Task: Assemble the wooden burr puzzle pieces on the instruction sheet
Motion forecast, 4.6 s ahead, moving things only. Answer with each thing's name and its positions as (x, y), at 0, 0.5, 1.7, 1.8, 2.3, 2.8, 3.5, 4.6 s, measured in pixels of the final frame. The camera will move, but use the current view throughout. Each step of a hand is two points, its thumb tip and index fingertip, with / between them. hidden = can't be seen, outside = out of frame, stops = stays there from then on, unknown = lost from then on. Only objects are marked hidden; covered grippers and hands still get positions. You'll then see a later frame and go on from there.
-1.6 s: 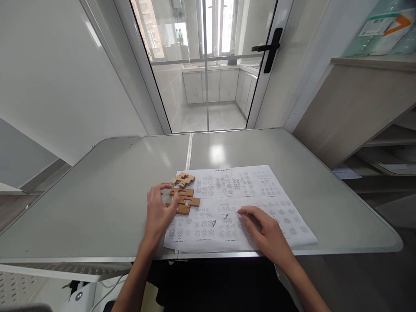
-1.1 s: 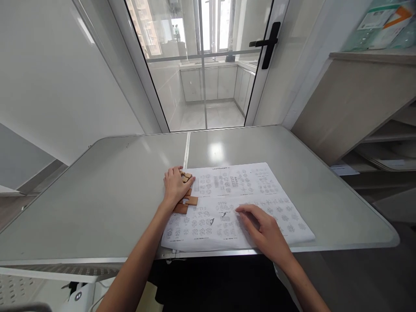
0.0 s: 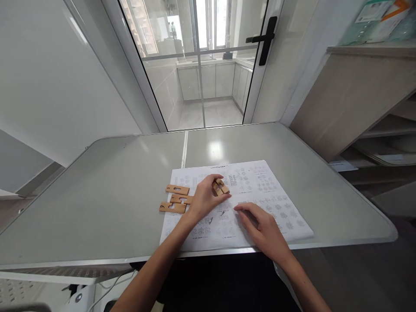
light wooden burr puzzle block: (220, 187) (226, 204) (218, 210) (217, 211) (218, 210) (219, 213) (218, 209) (198, 206)
notched light wooden bar: hidden hidden (231, 206) (234, 209) (233, 207) (215, 225) (218, 224) (223, 204)
left hand: (230, 195)/(223, 179) (235, 211)/(235, 195) (220, 221)/(216, 200) (220, 220)/(216, 201) (221, 220)/(216, 201) (217, 222)/(216, 202) (221, 224)/(214, 200) (200, 203)/(201, 206)
right hand: (241, 212)/(235, 211) (241, 212)/(234, 213) (235, 216)/(230, 210) (236, 215)/(233, 212) (239, 210)/(238, 207) (224, 228)/(220, 210) (225, 227)/(218, 216) (221, 218)/(219, 212)

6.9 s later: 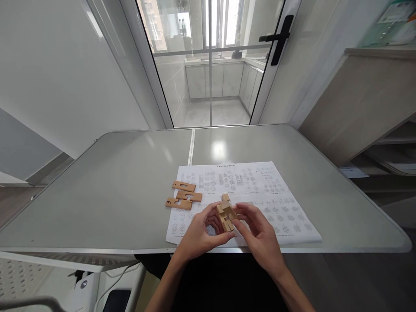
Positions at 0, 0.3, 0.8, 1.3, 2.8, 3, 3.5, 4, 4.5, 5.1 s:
light wooden burr puzzle block: (226, 219) (226, 222) (227, 225) stops
notched light wooden bar: (231, 212) (230, 214) (228, 220) stops
left hand: (235, 235)/(231, 209) (235, 237)/(230, 207) (235, 240)/(232, 209) (234, 244)/(234, 211) (222, 215)/(232, 208) (222, 216)/(231, 208) (223, 218)/(233, 210) (234, 241)/(232, 212) stops
right hand: (236, 219)/(235, 206) (237, 221)/(234, 215) (235, 223)/(236, 213) (235, 221)/(234, 214) (233, 224)/(236, 221) (233, 223)/(236, 221) (233, 224)/(235, 220) (233, 221)/(236, 221) (234, 221)/(240, 225) (234, 221)/(241, 224)

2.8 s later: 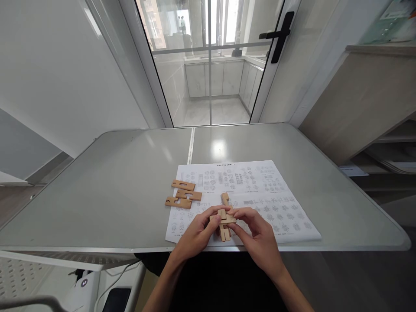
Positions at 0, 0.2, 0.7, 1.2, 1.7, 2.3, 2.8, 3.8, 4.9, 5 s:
light wooden burr puzzle block: (224, 227) (225, 227) (226, 228) (225, 225) (226, 225) (226, 226) (226, 226) (213, 211) (219, 215) (219, 216)
notched light wooden bar: (225, 219) (225, 220) (225, 219) (223, 218) (224, 218) (224, 218) (224, 219) (210, 205) (214, 210) (213, 211)
notched light wooden bar: (226, 199) (226, 199) (226, 199) (226, 199) (226, 199) (226, 199) (226, 199) (227, 209) stops
left hand: (221, 214)/(231, 207) (221, 215)/(230, 207) (223, 217)/(232, 208) (234, 240)/(231, 210) (234, 241)/(232, 212) (235, 243)/(232, 211) (234, 243)/(231, 211) (223, 219)/(215, 197) (230, 226)/(223, 201) (231, 229)/(225, 202)
right hand: (232, 222)/(235, 220) (232, 222)/(235, 220) (232, 222)/(234, 219) (232, 220)/(236, 220) (233, 220)/(239, 224) (233, 220)/(241, 223) (232, 220)/(243, 225) (229, 212)/(228, 209) (231, 218)/(230, 207) (230, 219)/(230, 208)

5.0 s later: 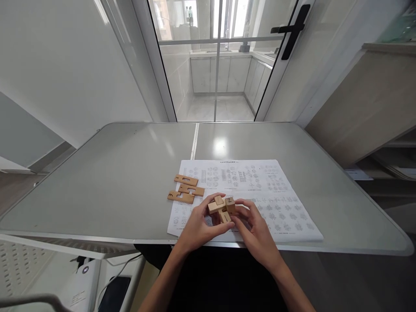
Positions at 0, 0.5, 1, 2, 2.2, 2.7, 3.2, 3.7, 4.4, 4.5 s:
light wooden burr puzzle block: (222, 211) (225, 215) (228, 216) (228, 216) (228, 216) (227, 216) (228, 219) (227, 221) (234, 214) (241, 204)
notched light wooden bar: (230, 205) (232, 208) (234, 213) (235, 210) (235, 211) (234, 210) hidden hidden hidden hidden
left hand: (234, 225)/(228, 198) (237, 229)/(231, 200) (237, 231)/(233, 201) (236, 231)/(235, 203) (234, 231)/(235, 203) (232, 231)/(234, 203) (238, 235)/(236, 206) (239, 244)/(235, 206) (238, 239)/(232, 197) (237, 233)/(229, 194)
right hand: (233, 215)/(233, 205) (234, 216)/(234, 201) (240, 210)/(234, 199) (237, 218)/(236, 201) (237, 218)/(236, 201) (236, 216)/(234, 204) (232, 219)/(230, 208) (237, 215)/(231, 219) (241, 205)/(250, 226) (250, 196)/(257, 218)

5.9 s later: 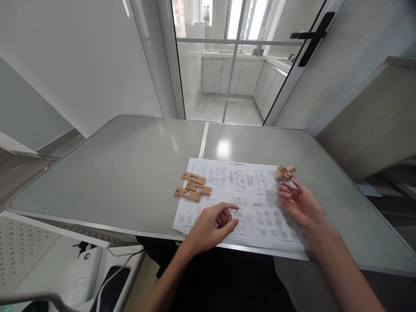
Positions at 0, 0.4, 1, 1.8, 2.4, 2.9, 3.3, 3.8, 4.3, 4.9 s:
flat wooden slat with closed slot: (194, 179) (194, 179) (194, 177) (200, 179) (207, 182) (216, 186) (224, 189) stops
flat notched wooden slat: (198, 189) (198, 189) (202, 189) (200, 188) (205, 190) (213, 193) (223, 198) stops
flat notched wooden slat: (188, 194) (188, 194) (184, 192) (193, 196) (202, 198) (207, 201) (211, 208) (209, 208) (210, 210) (215, 212)
left hand: (239, 221)/(240, 212) (239, 221)/(240, 211) (216, 201)/(212, 184) (207, 197)/(194, 175) (210, 204)/(204, 178) (211, 207)/(212, 185) (215, 218)/(219, 190) (211, 206)/(207, 186) (211, 209)/(208, 196) (215, 219)/(209, 206)
right hand: (285, 177)/(287, 183) (249, 207)/(247, 218) (248, 210)/(247, 221) stops

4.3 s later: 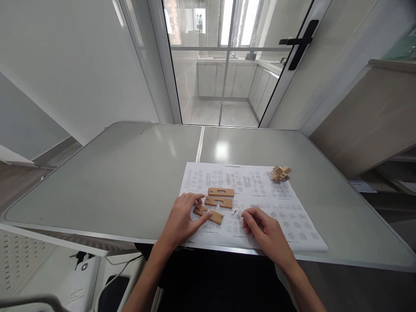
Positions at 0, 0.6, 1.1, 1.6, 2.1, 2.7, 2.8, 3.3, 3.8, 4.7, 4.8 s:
flat wooden slat with closed slot: (221, 192) (221, 192) (221, 192) (221, 192) (221, 193) (241, 197) (242, 199) (247, 199) (243, 201) (239, 200) (240, 200)
flat notched wooden slat: (209, 214) (213, 216) (213, 216) (213, 217) (212, 215) (218, 207) (223, 206) (230, 206) (228, 207) stops
left hand: (210, 213)/(206, 200) (214, 222)/(207, 210) (213, 224)/(212, 213) (212, 225)/(209, 215) (211, 218)/(209, 216) (214, 209)/(213, 212) (218, 207)/(219, 211) (226, 209)/(227, 213) (224, 209)/(225, 211) (221, 208)/(223, 212) (220, 208)/(224, 212)
right hand: (244, 213)/(244, 224) (245, 213)/(244, 224) (243, 212)/(242, 223) (233, 195)/(229, 188) (225, 195)/(225, 193) (244, 201)/(239, 204) (247, 204)/(237, 205) (250, 207)/(242, 202) (244, 208)/(238, 194) stops

